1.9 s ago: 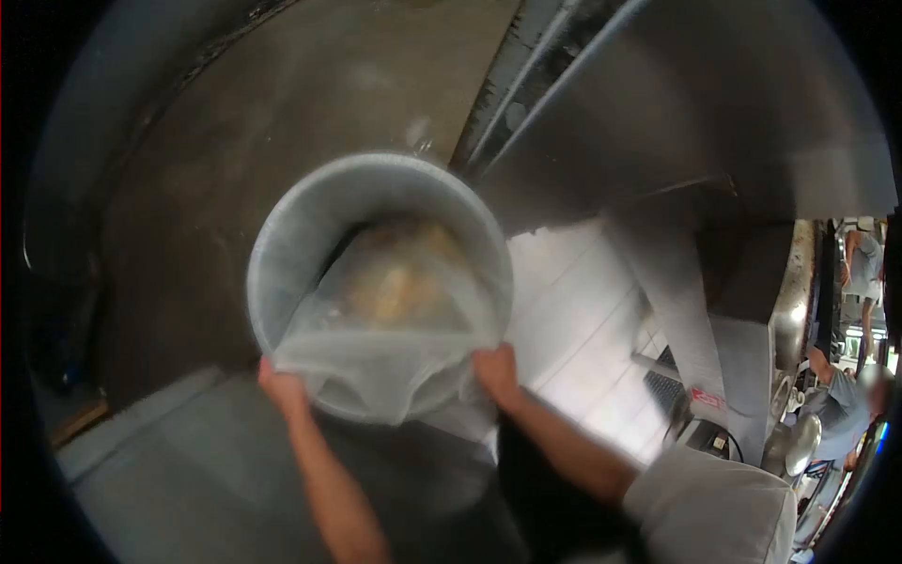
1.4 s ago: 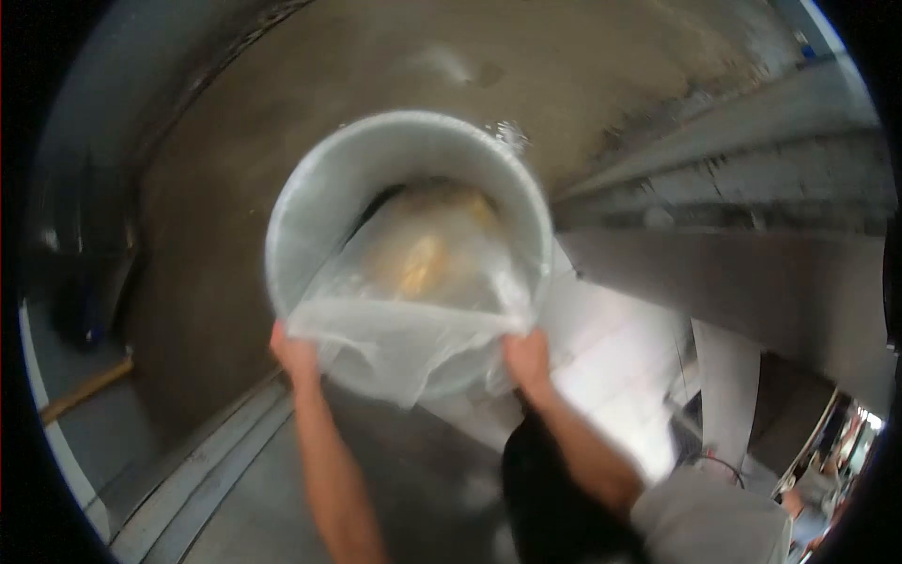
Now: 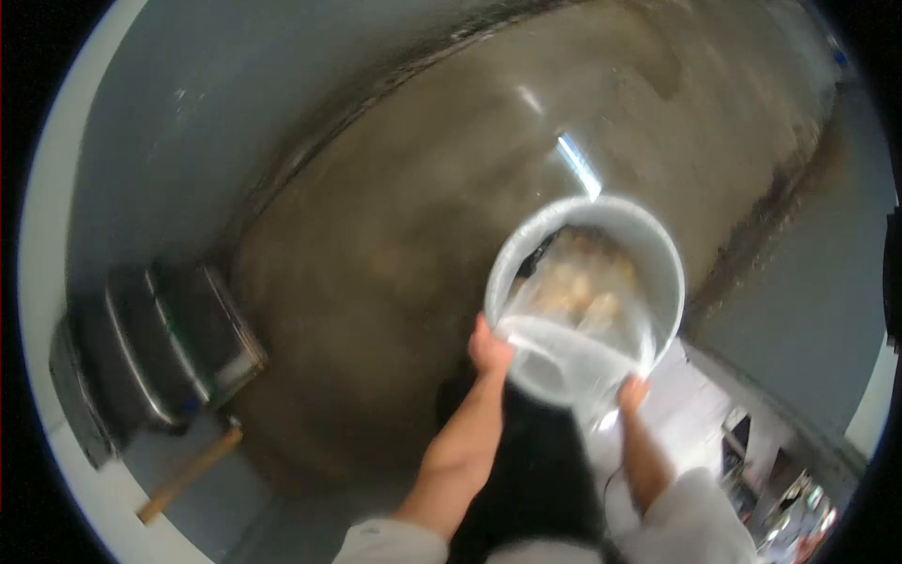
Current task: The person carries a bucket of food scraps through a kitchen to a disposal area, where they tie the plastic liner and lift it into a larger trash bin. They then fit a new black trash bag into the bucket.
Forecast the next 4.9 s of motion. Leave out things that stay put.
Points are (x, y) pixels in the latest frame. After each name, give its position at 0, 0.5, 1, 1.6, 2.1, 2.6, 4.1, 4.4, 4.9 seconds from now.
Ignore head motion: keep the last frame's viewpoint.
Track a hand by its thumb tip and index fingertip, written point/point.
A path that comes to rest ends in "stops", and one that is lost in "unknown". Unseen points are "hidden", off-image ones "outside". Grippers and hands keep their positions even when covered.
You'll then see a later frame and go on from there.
round bucket with clear liner: (585, 299) (541, 310) (535, 311) (527, 313) (519, 359) (514, 358) (495, 368) stops
clear plastic bag of food scraps: (578, 313) (545, 328) (535, 330) (522, 333) (516, 376) (510, 373) (500, 388) stops
right hand: (629, 378)/(632, 375) (596, 367)/(609, 363) unknown

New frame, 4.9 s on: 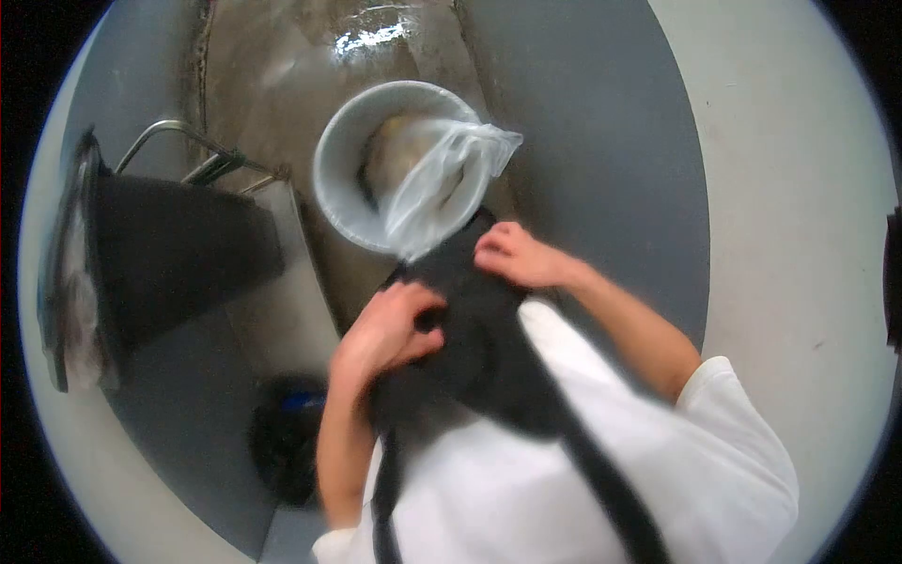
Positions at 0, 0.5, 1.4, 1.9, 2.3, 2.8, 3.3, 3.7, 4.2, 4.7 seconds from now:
left hand: (434, 334)/(438, 307) (443, 328)/(436, 312) (449, 334)/(448, 333) (446, 328)/(442, 331) (445, 341)/(440, 339) (444, 367)/(443, 367) (325, 362)/(319, 344) (419, 366)/(418, 355) (422, 369)/(418, 356) (426, 366)/(431, 353)
right hand: (482, 261)/(483, 248) (515, 265)/(517, 256) (488, 338)/(487, 314) (477, 339)/(494, 333) (494, 354)/(495, 351) (478, 346)/(492, 335) (498, 349)/(503, 337) (477, 393)/(478, 384) (471, 397)/(471, 388) (481, 395)/(485, 381)

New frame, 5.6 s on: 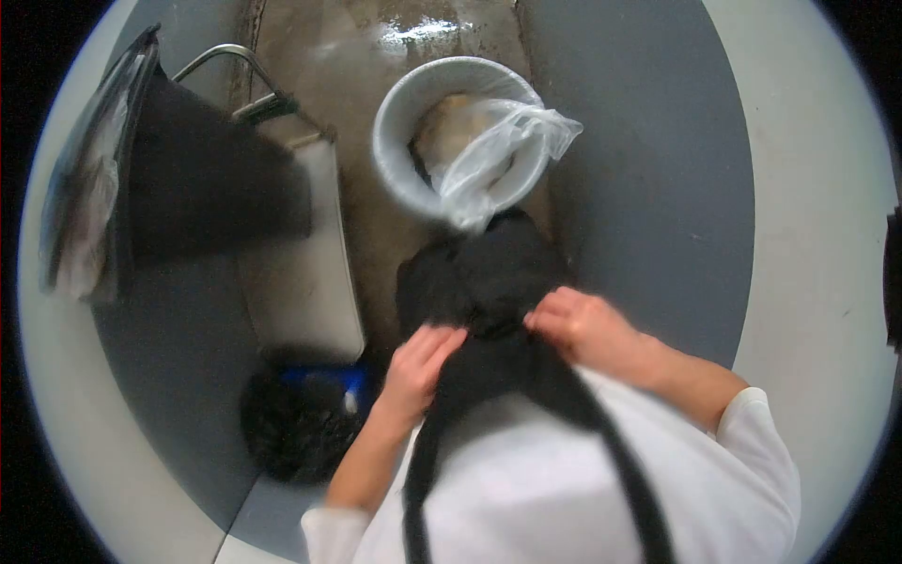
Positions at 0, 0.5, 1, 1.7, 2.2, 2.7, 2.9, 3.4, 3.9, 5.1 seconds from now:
clear plastic bag of food scraps: (479, 148) (479, 148) (479, 148) (466, 134) (454, 127) (452, 125) (449, 102) (460, 132) (465, 139) (415, 152)
left hand: (443, 358)/(461, 332) (463, 334)/(468, 324) (482, 297)/(489, 286) (469, 196)/(451, 184) (449, 180)/(435, 178) (435, 176)/(434, 180) (445, 172)/(438, 168) (451, 168)/(426, 150) (453, 188)/(441, 191) (390, 148)/(392, 150)
right hand: (544, 334)/(537, 325) (567, 296)/(560, 293) (606, 219)/(603, 214) (511, 137)/(497, 122) (503, 143)/(504, 142) (495, 132)/(496, 133) (512, 66)/(509, 67) (510, 129)/(493, 113) (510, 150)/(514, 150) (392, 209)/(395, 210)

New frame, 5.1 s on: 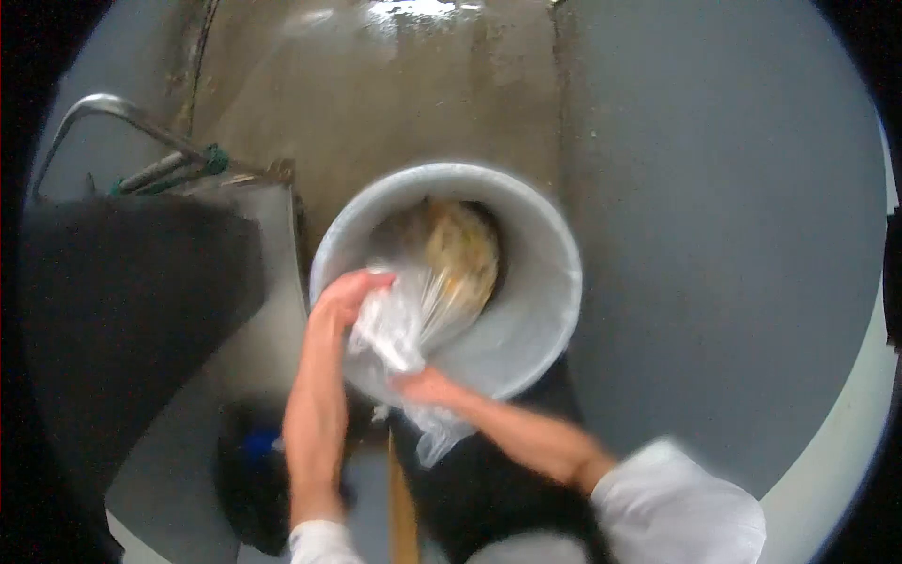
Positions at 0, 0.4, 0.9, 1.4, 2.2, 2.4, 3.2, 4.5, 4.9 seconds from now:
clear plastic bag of food scraps: (430, 279) (432, 260) (431, 267) (411, 261) (416, 266) (417, 268) (421, 259) (415, 262) (410, 264)
left hand: (390, 275)/(394, 280) (384, 302)/(374, 295) (436, 282)/(450, 267) (391, 278)/(378, 249) (415, 303)/(384, 308) (422, 307)/(408, 304) (429, 314)/(437, 301) (449, 312)/(447, 292) (446, 311)/(439, 287)
right hand: (395, 379)/(396, 367) (492, 265)/(480, 243) (432, 361)/(428, 353) (508, 245)/(498, 242) (403, 292)/(408, 284) (424, 295)/(419, 281) (421, 284)/(407, 279) (445, 296)/(423, 283) (476, 303)/(473, 291)

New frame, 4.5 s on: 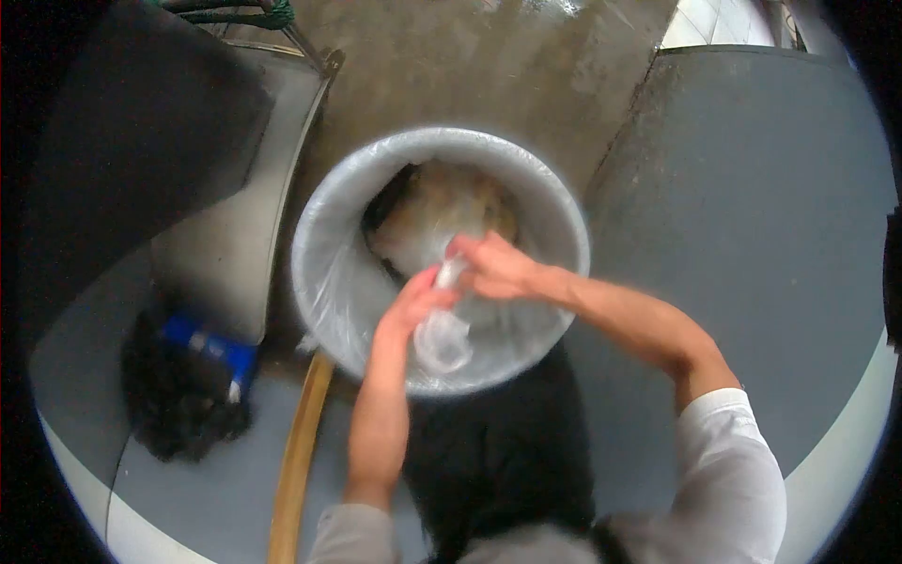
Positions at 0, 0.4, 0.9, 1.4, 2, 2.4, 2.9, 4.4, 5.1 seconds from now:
clear plastic bag of food scraps: (444, 228) (442, 231) (439, 223) (441, 224) (426, 235) (438, 234) (456, 229) stops
left hand: (455, 296)/(459, 272) (454, 293)/(452, 263) (481, 270)/(464, 232) (443, 290)/(425, 261) (407, 338)/(401, 323) (409, 320)/(393, 295) (439, 258)/(433, 218) (422, 242)/(421, 222) (426, 252)/(417, 215)
right hand: (463, 280)/(445, 255) (508, 309)/(504, 292) (459, 232)/(463, 237) (498, 180)/(489, 179) (469, 169)/(463, 174) (538, 314)/(544, 294) (460, 271)/(462, 237) (457, 278)/(469, 274) (459, 256)/(460, 204)

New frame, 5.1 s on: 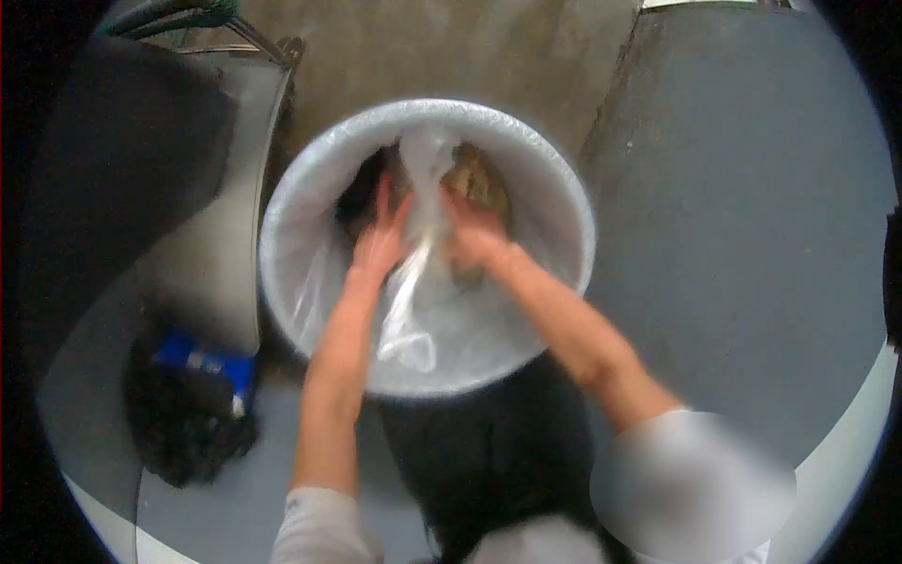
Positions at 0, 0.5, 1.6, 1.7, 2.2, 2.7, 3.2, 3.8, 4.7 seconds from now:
clear plastic bag of food scraps: (434, 216) (435, 217) (431, 216) (429, 217) (429, 225) (424, 223) (412, 226) (398, 233) (431, 222)
left hand: (410, 243)/(396, 203) (403, 231)/(406, 212) (407, 223)/(409, 206) (406, 234)/(403, 208) (449, 276)/(422, 267) (465, 282)/(461, 253) (428, 274)/(420, 269) (446, 282)/(434, 267) (417, 309)/(387, 295)
right hand: (447, 244)/(443, 187) (447, 240)/(446, 221) (444, 219)/(449, 215) (445, 225)/(450, 220) (471, 234)/(444, 204) (495, 320)/(493, 307) (390, 279)/(398, 269) (437, 215)/(427, 188) (479, 218)/(474, 200)

